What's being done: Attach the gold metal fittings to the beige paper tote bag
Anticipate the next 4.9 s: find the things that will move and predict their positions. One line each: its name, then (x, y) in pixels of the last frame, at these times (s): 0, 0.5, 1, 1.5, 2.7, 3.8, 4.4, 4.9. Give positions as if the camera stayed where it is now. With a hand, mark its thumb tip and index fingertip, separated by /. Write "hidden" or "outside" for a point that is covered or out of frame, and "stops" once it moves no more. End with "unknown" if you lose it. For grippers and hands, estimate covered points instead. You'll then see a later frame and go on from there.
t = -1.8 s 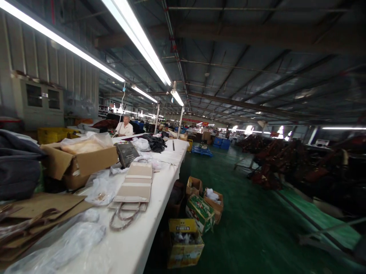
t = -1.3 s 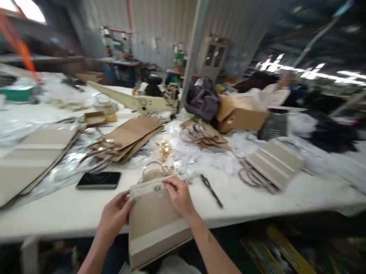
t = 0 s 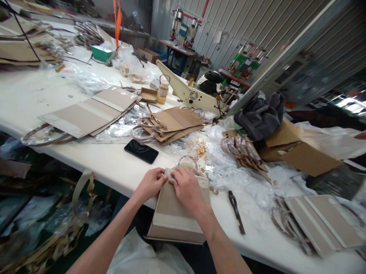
beige paper tote bag: (179, 208) (178, 208) (179, 210) (179, 210) (179, 209) (182, 210) (190, 214) (189, 212)
left hand: (168, 176)/(169, 178) (168, 177)/(169, 177) (168, 178)/(169, 177) (169, 178)/(168, 177) (170, 178)/(169, 177) (170, 176)/(164, 173) (199, 186)/(204, 174) (203, 186)/(209, 181)
right hand: (172, 179)/(170, 177) (171, 179)/(169, 180) (177, 176)/(172, 172) (173, 177)/(170, 174) (174, 177)/(169, 174) (196, 194)/(188, 192) (225, 186)/(221, 182) (210, 189)/(206, 185)

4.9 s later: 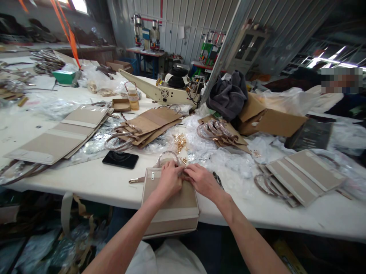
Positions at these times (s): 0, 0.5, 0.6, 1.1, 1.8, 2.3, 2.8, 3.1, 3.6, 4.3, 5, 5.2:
black metal hand tool: (219, 182) (219, 182) (219, 182) (219, 182) (219, 182) (219, 182) (219, 179) (235, 188) (208, 170) (192, 166) (192, 170) (194, 168)
right hand: (187, 177)/(183, 174) (188, 177)/(185, 173) (188, 176)/(185, 173) (189, 175)/(185, 174) (190, 172)/(186, 170) (189, 171)/(184, 169) (217, 177)/(219, 179) (236, 180)/(236, 177) (207, 155)/(208, 171) (190, 150)/(192, 165) (190, 154)/(190, 169) (197, 148)/(198, 165)

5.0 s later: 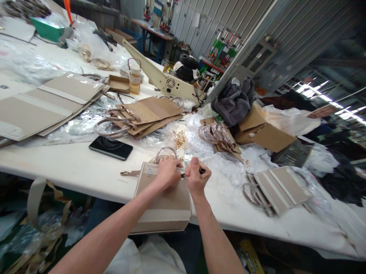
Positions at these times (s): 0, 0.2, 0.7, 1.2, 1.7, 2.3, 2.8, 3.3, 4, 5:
beige paper tote bag: (164, 198) (164, 200) (163, 198) (162, 199) (162, 197) (162, 200) (163, 197) (160, 203) (153, 203) (153, 201)
black metal hand tool: (193, 174) (197, 173) (190, 167) (189, 171) (191, 163) (192, 173) (190, 172) (195, 174) (147, 170) (146, 168)
left hand: (179, 172)/(182, 170) (178, 172)/(182, 170) (177, 172)/(181, 170) (177, 173)/(181, 170) (177, 173)/(181, 170) (178, 172)/(180, 170) (176, 172)/(181, 170) (142, 162)/(140, 159) (143, 171)/(144, 171) (143, 173)/(141, 174)
right hand: (195, 157)/(192, 172) (205, 152)/(201, 169) (189, 141)/(193, 157) (193, 151)/(192, 168) (199, 139)/(200, 157) (202, 154)/(198, 171) (193, 157)/(191, 173) (205, 152)/(198, 164) (154, 151)/(153, 170) (154, 152)/(153, 171)

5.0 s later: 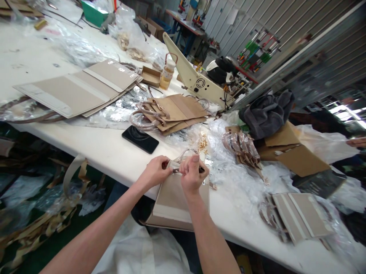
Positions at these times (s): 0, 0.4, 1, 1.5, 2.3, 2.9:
black metal hand tool: (187, 170) (187, 169) (189, 168) (191, 165) (185, 171) (200, 175)
right hand: (195, 155)/(188, 173) (201, 149)/(194, 168) (201, 143)/(195, 164) (206, 140)/(200, 159) (196, 156)/(188, 173) (210, 147)/(209, 166)

